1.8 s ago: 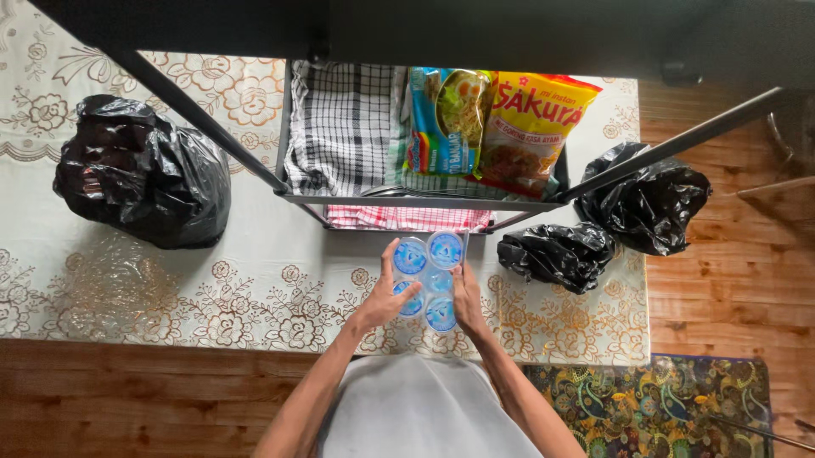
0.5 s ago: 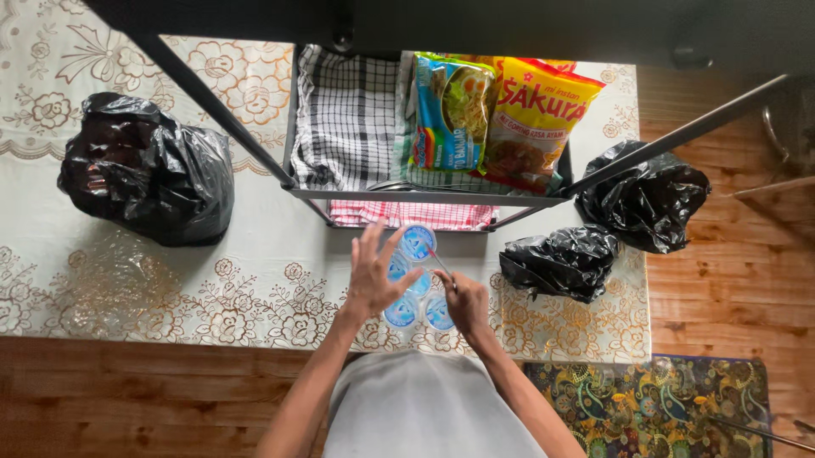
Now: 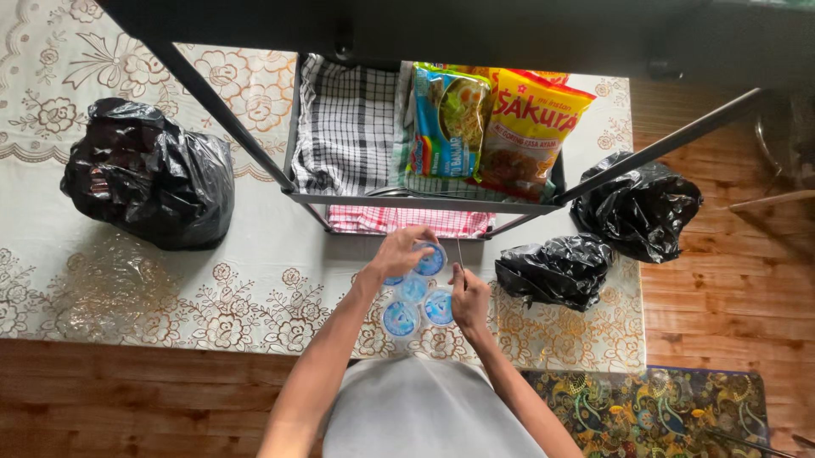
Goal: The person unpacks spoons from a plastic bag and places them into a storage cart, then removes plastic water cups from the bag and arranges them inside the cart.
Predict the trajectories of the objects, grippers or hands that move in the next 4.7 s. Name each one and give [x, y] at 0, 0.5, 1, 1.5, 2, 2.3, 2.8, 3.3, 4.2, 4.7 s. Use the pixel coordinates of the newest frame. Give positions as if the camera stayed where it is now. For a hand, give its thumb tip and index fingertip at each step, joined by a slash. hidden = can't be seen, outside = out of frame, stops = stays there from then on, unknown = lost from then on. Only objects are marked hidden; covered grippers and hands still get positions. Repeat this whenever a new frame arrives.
clear water cup with blue lid: [400, 319] [400, 319] [400, 319] [400, 319] [400, 319] [400, 319] [400, 319] [396, 324] [341, 327] [294, 310]
clear water cup with blue lid: [439, 307] [439, 307] [439, 307] [439, 307] [439, 307] [439, 307] [439, 307] [436, 318] [440, 332] [394, 291]
thin wrapped straws: [460, 258] [477, 261] [386, 290] [398, 290] [392, 191] [407, 203] hidden hidden hidden hidden
left hand: [432, 253]/[433, 240] [439, 254]/[436, 238] [393, 296]/[398, 293] [451, 321]/[458, 313] [421, 295]/[418, 289] [390, 239]/[383, 216] [395, 210]/[391, 188] [410, 326]/[384, 294] [374, 343]/[337, 294] [356, 319]/[278, 251]
right hand: [455, 266]/[453, 281] [471, 269]/[460, 274] [429, 311]/[419, 306] [430, 302]/[419, 283] [429, 189]/[417, 183] [438, 197]/[420, 191] [450, 207]/[433, 184] [426, 325]/[432, 302] [427, 348]/[440, 303] [372, 311]/[381, 226]

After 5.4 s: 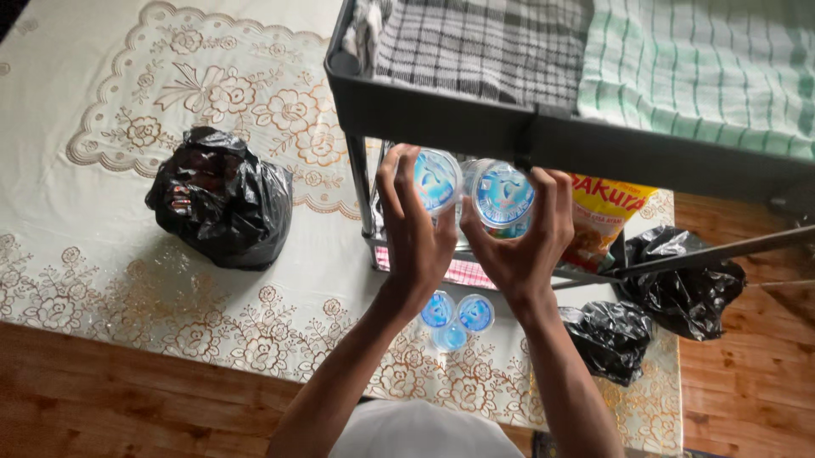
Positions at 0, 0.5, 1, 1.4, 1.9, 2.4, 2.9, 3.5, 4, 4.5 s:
clear water cup with blue lid: [432, 183] [422, 166] [414, 152] [409, 143] stops
clear water cup with blue lid: [500, 196] [516, 188] [493, 171] [479, 160] [465, 149] stops
upside-down clear water cup: [451, 337] [451, 337] [451, 337] [451, 337] [451, 337] [447, 336] [458, 342] [440, 220] [437, 170] [443, 165]
left hand: [457, 194]/[415, 144] [421, 141]/[412, 114] [436, 197]/[429, 159] [453, 262]/[448, 237] [445, 339]/[433, 308] [427, 343]/[435, 311] [435, 360]/[430, 324] [428, 259]/[418, 229] [449, 221]/[421, 168] [447, 209]/[424, 169]
right hand: [469, 198]/[519, 161] [483, 188]/[534, 160] [452, 143]/[468, 131] [451, 139]/[475, 129] [463, 320]/[467, 315] [439, 341]/[456, 320] [447, 343]/[472, 320] [429, 222]/[472, 194] [423, 169]/[455, 156] [459, 199]/[464, 171]

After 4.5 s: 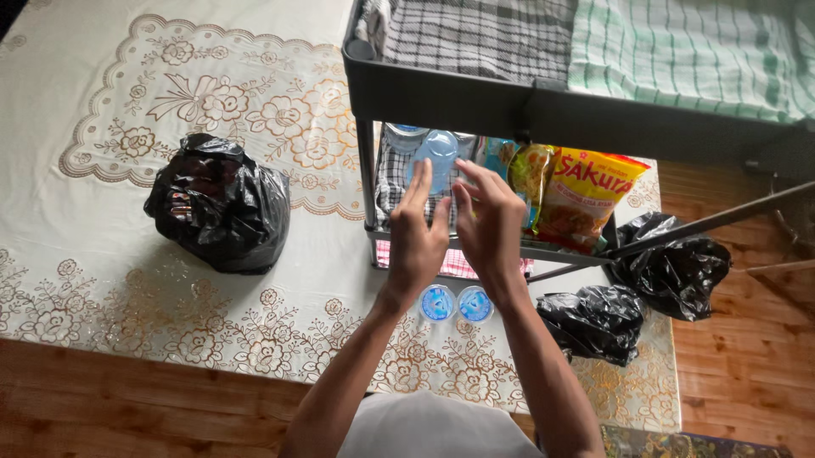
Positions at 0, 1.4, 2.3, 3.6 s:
clear water cup with blue lid: [437, 303] [416, 322] [411, 184] [417, 188]
clear water cup with blue lid: [475, 304] [496, 316] [467, 184] [474, 189]
left hand: [445, 197]/[421, 160] [413, 349]/[425, 329] [412, 220]/[421, 180] [422, 360]/[409, 340]
right hand: [456, 186]/[460, 159] [475, 348]/[483, 316] [443, 206]/[458, 176] [518, 341]/[517, 331]

